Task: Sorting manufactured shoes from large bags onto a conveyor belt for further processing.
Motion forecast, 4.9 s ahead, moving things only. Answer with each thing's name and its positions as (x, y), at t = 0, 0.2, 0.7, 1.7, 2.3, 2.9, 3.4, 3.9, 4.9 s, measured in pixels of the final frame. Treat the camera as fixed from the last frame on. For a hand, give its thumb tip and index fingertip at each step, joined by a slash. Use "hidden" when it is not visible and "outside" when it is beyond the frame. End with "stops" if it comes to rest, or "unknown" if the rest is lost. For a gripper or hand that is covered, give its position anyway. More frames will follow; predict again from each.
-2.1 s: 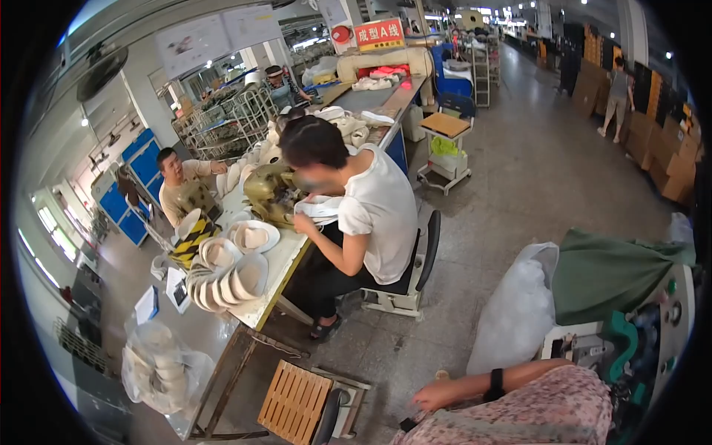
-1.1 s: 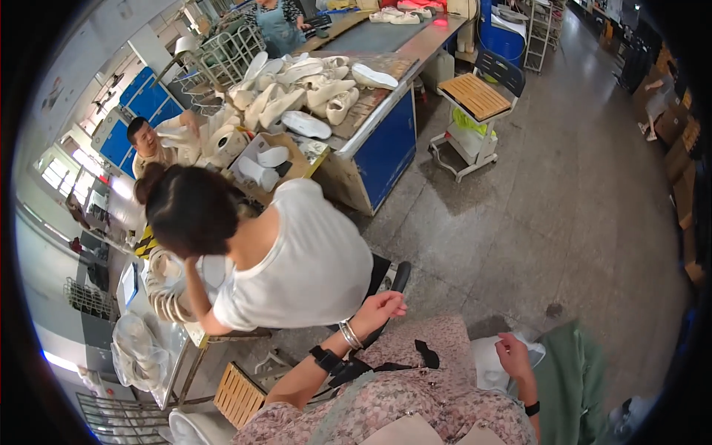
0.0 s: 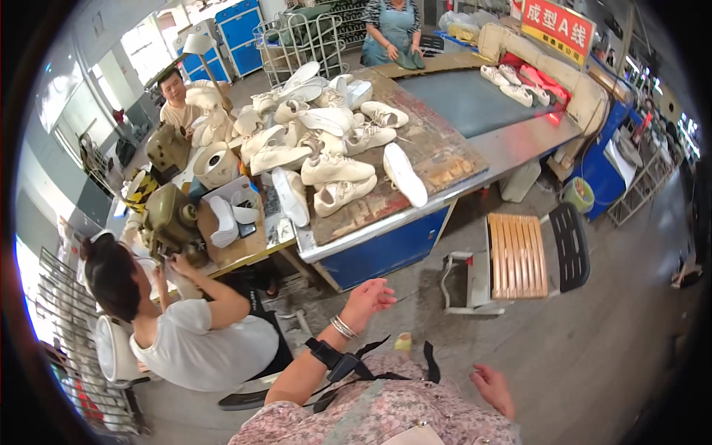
bunch of cream sneakers: hidden hidden hidden hidden hidden (277, 100) (277, 100) (277, 100) (305, 109)
cream lace-up sneaker: hidden hidden hidden hidden hidden (272, 147) (272, 166) (303, 151) (303, 143)
left hand: (380, 285)/(387, 285) (383, 250)/(389, 249) (289, 225)/(297, 226) (247, 156)/(246, 158) (286, 148)/(279, 147) (340, 148)/(326, 145) (281, 184)/(264, 174) (319, 169)/(303, 170) (308, 161)/(299, 160)
right hand: (475, 376)/(477, 368) (497, 326)/(498, 319) (454, 197)/(450, 194) (277, 88)/(282, 88) (304, 116)/(305, 119) (342, 116)/(345, 116) (343, 90)/(343, 91) (279, 94)/(275, 92) (311, 97)/(310, 97)

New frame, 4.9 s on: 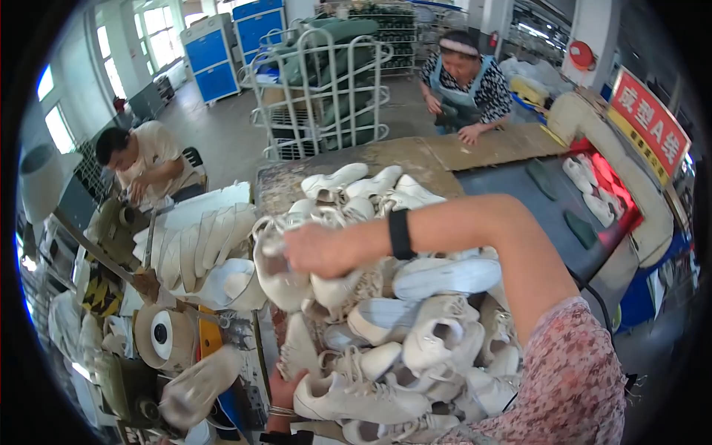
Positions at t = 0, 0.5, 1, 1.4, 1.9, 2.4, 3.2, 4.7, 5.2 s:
cream lace-up sneaker: (334, 180) (334, 180) (334, 180) (328, 188) (340, 188) (344, 172) (609, 298) (552, 170) (563, 174)
bunch of cream sneakers: (306, 261) (421, 335) (421, 343) (421, 343) (421, 343) (421, 343) hidden hidden hidden
left hand: (307, 373)/(291, 356) (404, 390)/(367, 361) (357, 322)/(327, 291) (345, 276)/(317, 252) (338, 277)/(314, 249) (341, 278)/(315, 251) (413, 354)/(409, 329) (441, 354)/(427, 350) (466, 330)/(460, 331)
right hand: (317, 268)/(315, 266) (505, 348)/(496, 341) (381, 204)/(359, 190) (346, 206)/(322, 178) (353, 193)/(347, 180) (381, 196)/(380, 169) (616, 286)/(601, 285) (555, 191)/(554, 174) (546, 216)/(540, 207)

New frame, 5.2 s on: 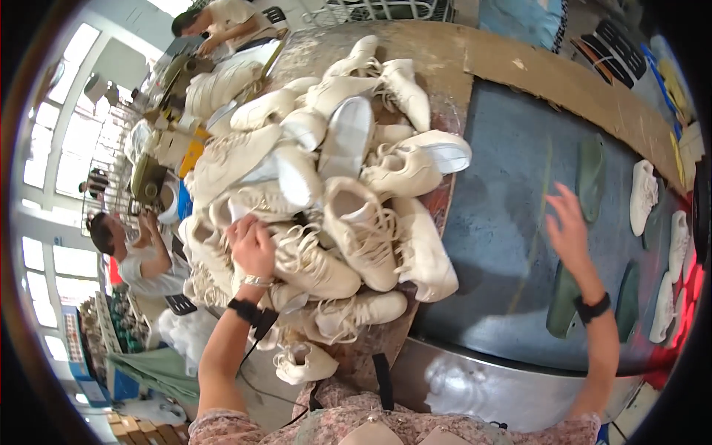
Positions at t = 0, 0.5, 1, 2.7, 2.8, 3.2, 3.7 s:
cream lace-up sneaker: (305, 363) (305, 363) (305, 363) (632, 308) (632, 321) stops
cream lace-up sneaker: (414, 165) (414, 165) (414, 165) (414, 165) (414, 165) (423, 165) (574, 212)
cream lace-up sneaker: hidden hidden hidden (317, 314) (311, 319) (331, 328) (328, 320)
left hand: (259, 229)/(264, 228) (268, 230)/(274, 227) (238, 273)/(240, 259) (304, 335)/(301, 312) (305, 334)/(298, 312) (319, 339)/(316, 321) (312, 324)/(311, 311)
right hand: (553, 220)/(551, 198) (406, 246)/(419, 223) (336, 381)/(349, 362) (638, 293)/(643, 289) (617, 259)/(621, 244) (449, 140)/(466, 137) (550, 251)/(578, 235)

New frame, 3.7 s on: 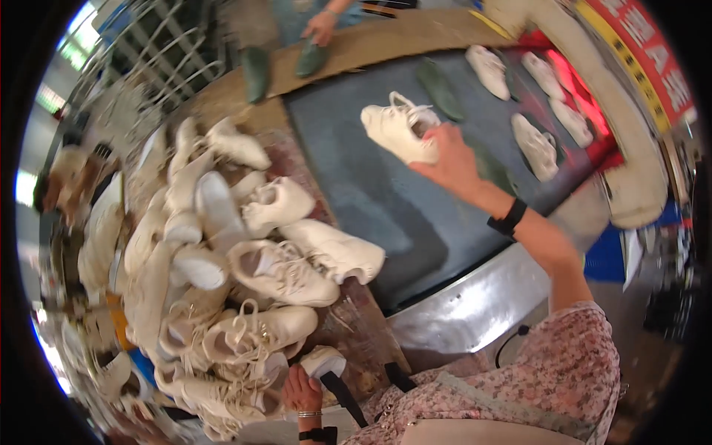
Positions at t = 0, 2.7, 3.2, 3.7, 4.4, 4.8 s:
cream lace-up sneaker: (400, 130) (463, 112) stops
cream lace-up sneaker: (318, 364) (314, 359) (308, 373) (312, 376) (305, 368) (309, 379)
left hand: (311, 377)/(301, 369) (306, 363)/(300, 353) (297, 382)/(286, 371) (301, 380)/(293, 370) (297, 363)/(291, 359) (319, 384)/(301, 384)
right hand: (417, 171)/(427, 143) (491, 386)/(492, 388) (458, 350)/(460, 350) (456, 324)/(456, 324) (484, 322)/(481, 319) (483, 361)/(475, 353)

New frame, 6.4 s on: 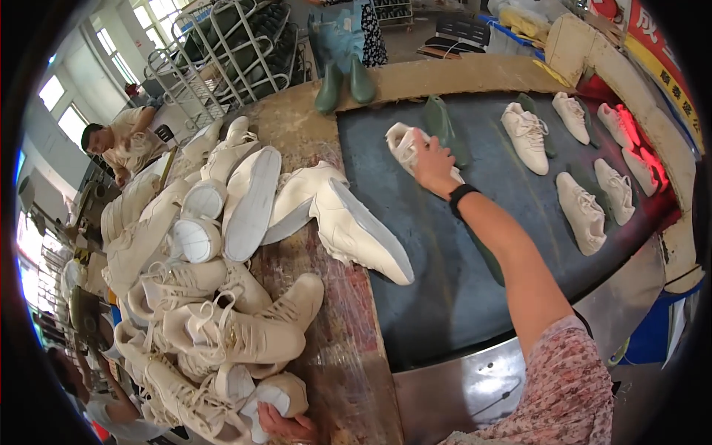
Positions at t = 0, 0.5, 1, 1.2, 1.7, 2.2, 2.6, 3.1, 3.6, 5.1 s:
cream lace-up sneaker: (421, 156) (449, 132) stops
cream lace-up sneaker: (362, 231) (362, 231) (411, 259) (429, 346) (374, 396) (374, 396) (374, 396) (374, 396) (359, 397) (455, 367)
cream lace-up sneaker: (184, 395) (184, 395) (184, 395) (184, 395) (184, 395) (184, 395) (204, 405) (510, 251) (526, 257) (526, 257)
cream lace-up sneaker: (274, 405) (269, 405) (266, 436) outside outside (245, 444) (262, 442) outside outside outside
left hand: (295, 414)/(268, 405) (300, 413)/(271, 403) (298, 398)/(270, 391) (303, 393)/(272, 386) (310, 392)/(279, 384) (311, 386)/(283, 373) (304, 387)/(280, 375) (296, 388)/(266, 380) (295, 396)/(263, 384) (396, 424)/(380, 397)
right hand: (408, 167)/(418, 132) (393, 170)/(405, 129) (447, 251)/(436, 246) (493, 332)/(463, 305) (336, 383)/(326, 361) outside/(212, 421) outside/(253, 440) (529, 286)/(524, 269) (386, 422)/(371, 388) (474, 385)/(479, 357)

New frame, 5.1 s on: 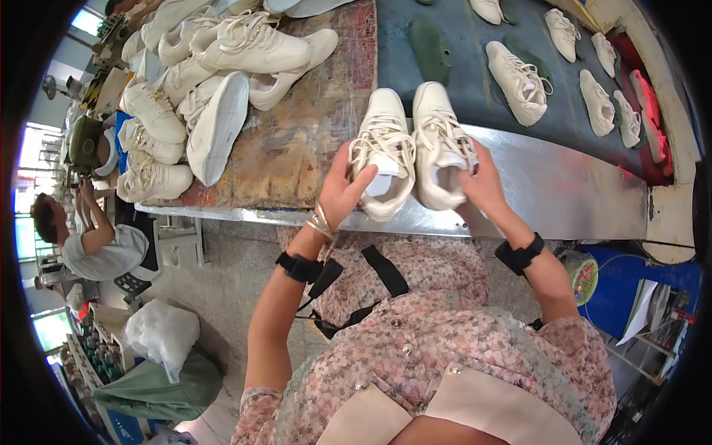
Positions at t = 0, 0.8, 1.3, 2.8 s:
cream lace-up sneaker: (443, 145) (487, 157) (636, 215) hidden
cream lace-up sneaker: (384, 152) (526, 165) (611, 210) (611, 114)
left hand: (376, 169)/(366, 142) (433, 191)/(433, 171) (420, 188)/(418, 185) (299, 136)/(297, 120)
right hand: (460, 168)/(468, 139) (469, 200)/(482, 204) (619, 236)/(620, 237) (272, 13)/outside

